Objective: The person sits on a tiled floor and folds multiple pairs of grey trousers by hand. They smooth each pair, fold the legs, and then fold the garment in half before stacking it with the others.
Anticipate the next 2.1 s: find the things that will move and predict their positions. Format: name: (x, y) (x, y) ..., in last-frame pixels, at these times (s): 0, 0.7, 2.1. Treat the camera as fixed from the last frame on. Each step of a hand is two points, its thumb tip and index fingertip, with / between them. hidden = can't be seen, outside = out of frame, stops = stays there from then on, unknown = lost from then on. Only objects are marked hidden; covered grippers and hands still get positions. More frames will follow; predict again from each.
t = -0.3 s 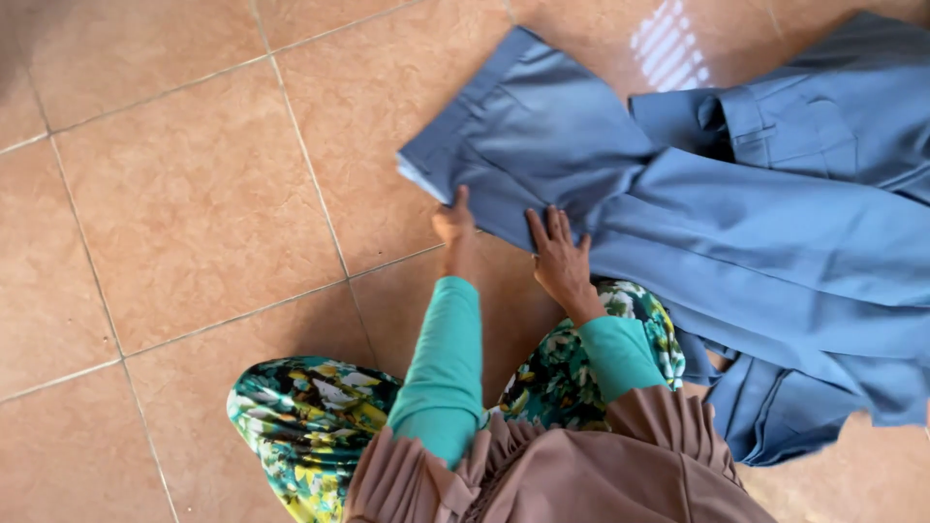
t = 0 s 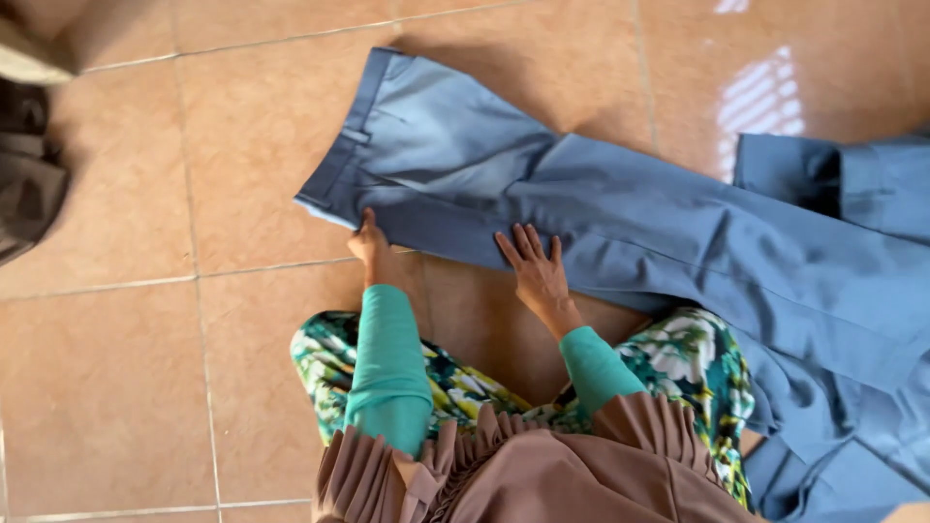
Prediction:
grey-blue trousers: (603, 211) (494, 201) (367, 215)
left hand: (372, 207)/(375, 217) (410, 227)/(407, 240) (424, 267)/(419, 245)
right hand: (525, 283)/(500, 236) (506, 277)/(493, 241) (606, 230)/(594, 230)

